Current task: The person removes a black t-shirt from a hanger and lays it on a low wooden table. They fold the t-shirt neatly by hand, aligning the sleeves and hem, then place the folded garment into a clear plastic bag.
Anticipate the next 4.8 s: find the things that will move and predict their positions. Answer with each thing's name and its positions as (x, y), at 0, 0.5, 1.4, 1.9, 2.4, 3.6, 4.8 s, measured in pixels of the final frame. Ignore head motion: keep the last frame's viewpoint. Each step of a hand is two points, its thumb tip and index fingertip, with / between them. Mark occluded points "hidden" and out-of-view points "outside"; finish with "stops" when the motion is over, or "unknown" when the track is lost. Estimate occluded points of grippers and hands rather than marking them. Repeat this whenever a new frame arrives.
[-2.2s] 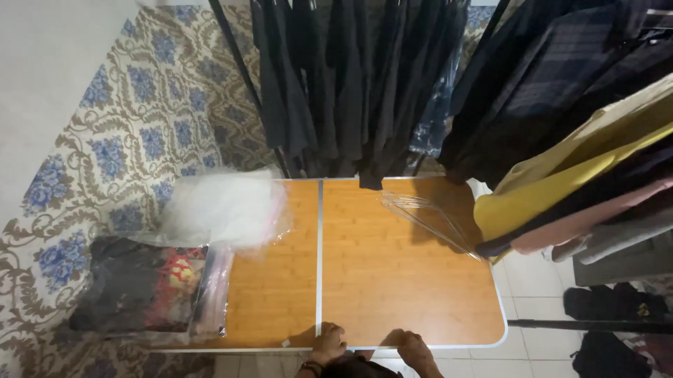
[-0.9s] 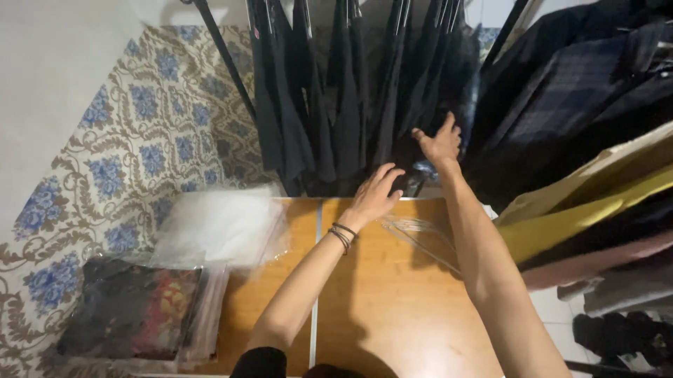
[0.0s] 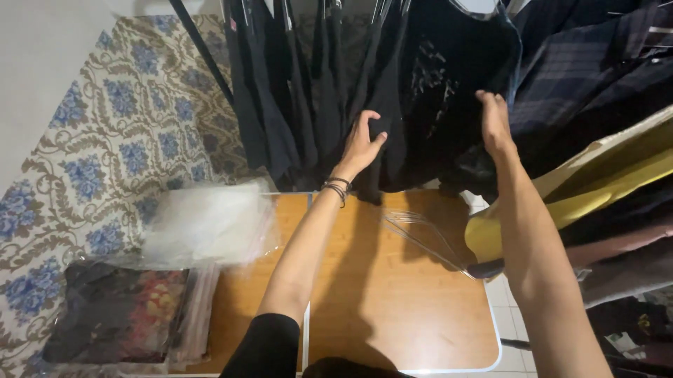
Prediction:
black t-shirt with white print: (447, 94) (443, 100) (380, 84) (389, 117) hidden outside outside
silver wire hanger: hidden hidden hidden hidden hidden (350, 320) (301, 341)
left hand: (385, 134)/(376, 115) (385, 146)/(370, 134) (403, 165)/(394, 148) (393, 217)/(385, 212) (348, 210)/(345, 182) (285, 311)/(284, 298) (310, 369)/(315, 350)
right hand: (480, 92)/(479, 92) (463, 122)/(482, 110) outside (502, 55)/(508, 46) unknown

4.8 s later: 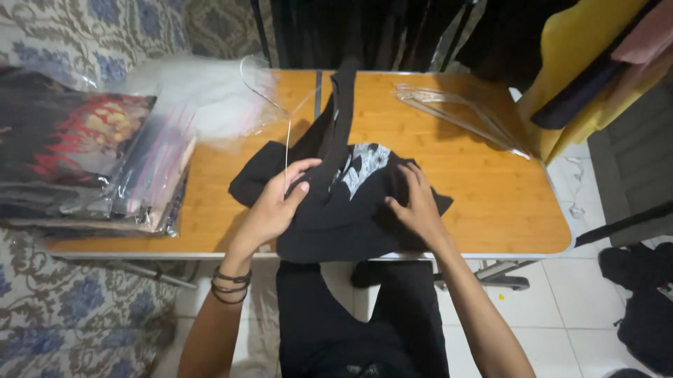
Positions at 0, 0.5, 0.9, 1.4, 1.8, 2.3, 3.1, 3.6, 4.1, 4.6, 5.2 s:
black t-shirt with white print: (342, 200) (333, 180) (331, 168) (340, 199) (346, 194) (348, 212) (354, 207) (350, 207) (349, 202) (357, 174) (382, 171)
silver wire hanger: (300, 142) (327, 72) (373, 40) (428, 125) (438, 132) (538, 90) (462, 127) (454, 119) stops
left hand: (307, 184)/(316, 162) (300, 138)/(313, 117) (301, 110)/(323, 89) (328, 143)/(341, 127) (307, 120)/(313, 117) (305, 142)/(309, 139) (312, 147)/(313, 147) (309, 150)/(309, 149) (309, 147)/(309, 145) (340, 152)/(326, 128) (361, 157)/(362, 141)
right hand: (385, 201)/(397, 170) (367, 223)/(379, 208) (471, 130)/(493, 109) (402, 98)/(419, 109) (423, 118)/(415, 129) (540, 68)/(521, 79) (470, 101)/(469, 110) (463, 95)/(468, 100) (442, 90)/(450, 79) (368, 111)/(370, 105) (482, 132)/(499, 95)

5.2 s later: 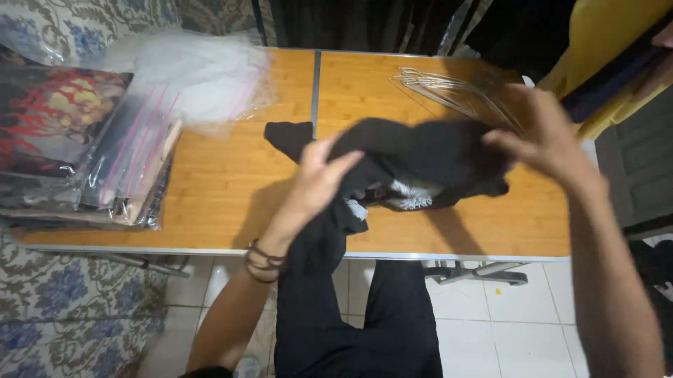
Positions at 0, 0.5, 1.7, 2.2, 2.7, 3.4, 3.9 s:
black t-shirt with white print: (384, 173) (399, 200) (420, 190) (448, 185) (382, 232) (369, 110) (345, 31)
left hand: (362, 159)/(363, 141) (372, 250)/(384, 221) (400, 216)/(389, 195) (283, 188)/(286, 167) (170, 238)/(196, 212) (222, 60)/(234, 48) unknown
right hand: (492, 132)/(511, 93) (474, 114)/(474, 110) (516, 139)/(513, 134) unknown

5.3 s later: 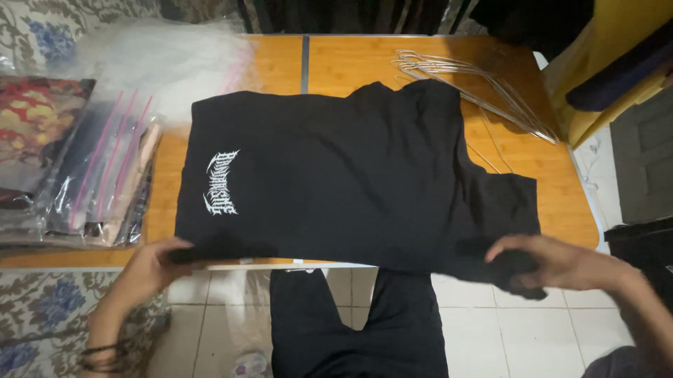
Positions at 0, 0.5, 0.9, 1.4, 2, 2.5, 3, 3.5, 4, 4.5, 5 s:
black t-shirt with white print: (347, 178) (345, 177) (339, 186) (345, 191) (357, 207) (349, 210) (352, 214) (362, 217) (363, 219) (353, 132) (360, 140)
left hand: (187, 265)/(193, 241) (269, 126)/(270, 107) (284, 100)/(276, 89) (268, 119)/(257, 122) (268, 193)/(255, 188) (264, 193)/(251, 189) (265, 194)/(251, 190) (240, 200)/(240, 179) (198, 174)/(205, 154) (224, 31)/(220, 24) (238, 66)/(228, 42)
right hand: (506, 277)/(486, 245) (427, 116)/(424, 99) (391, 103)/(376, 79) (432, 152)/(432, 125) (423, 173)/(438, 170) (361, 140)/(366, 134) (465, 202)/(473, 160) (503, 192)/(519, 173) (554, 220)/(553, 202) (538, 25)/(549, 5) (442, 25)/outside

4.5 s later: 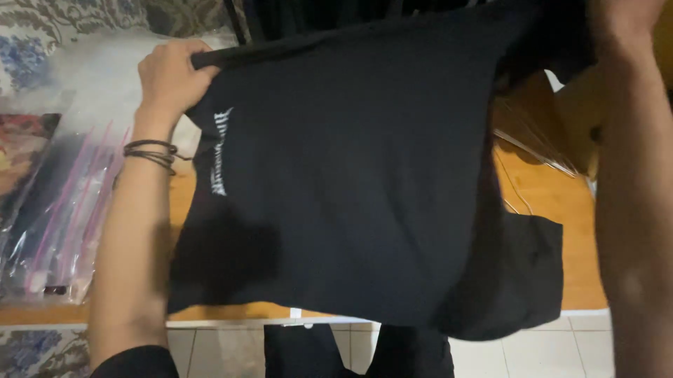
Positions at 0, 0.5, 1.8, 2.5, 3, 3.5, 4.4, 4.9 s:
black t-shirt with white print: (357, 178) (365, 182) (377, 202) (364, 197) (367, 198) (366, 203) (386, 172) (374, 150)
left hand: (215, 70)/(210, 61) (232, 102)/(220, 77) (228, 260)/(224, 226) (207, 263)/(186, 237) (190, 251)/(173, 251) (173, 268)/(170, 247) (84, 172)/(79, 160) unknown
right hand: (566, 68)/(580, 45) (457, 59)/(471, 20) (521, 264)/(532, 257) (531, 255)/(541, 248) (525, 259)/(533, 258) (542, 256)/(550, 253) (641, 118)/(641, 115) unknown

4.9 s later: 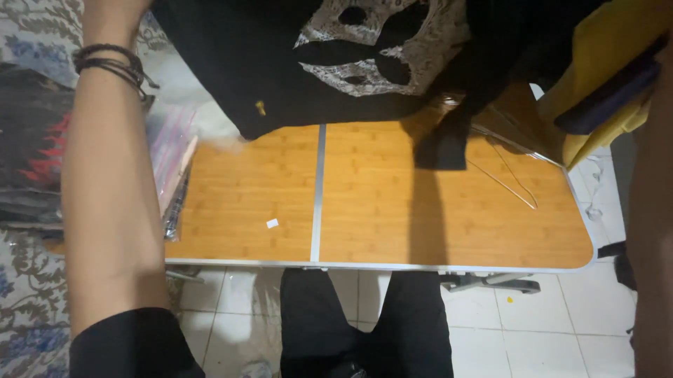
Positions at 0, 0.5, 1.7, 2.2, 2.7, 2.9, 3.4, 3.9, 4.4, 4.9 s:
black t-shirt with white print: (377, 118) (365, 91) (373, 179) (373, 164) (380, 188) (374, 192) (382, 202) (391, 196) (364, 200) (362, 202)

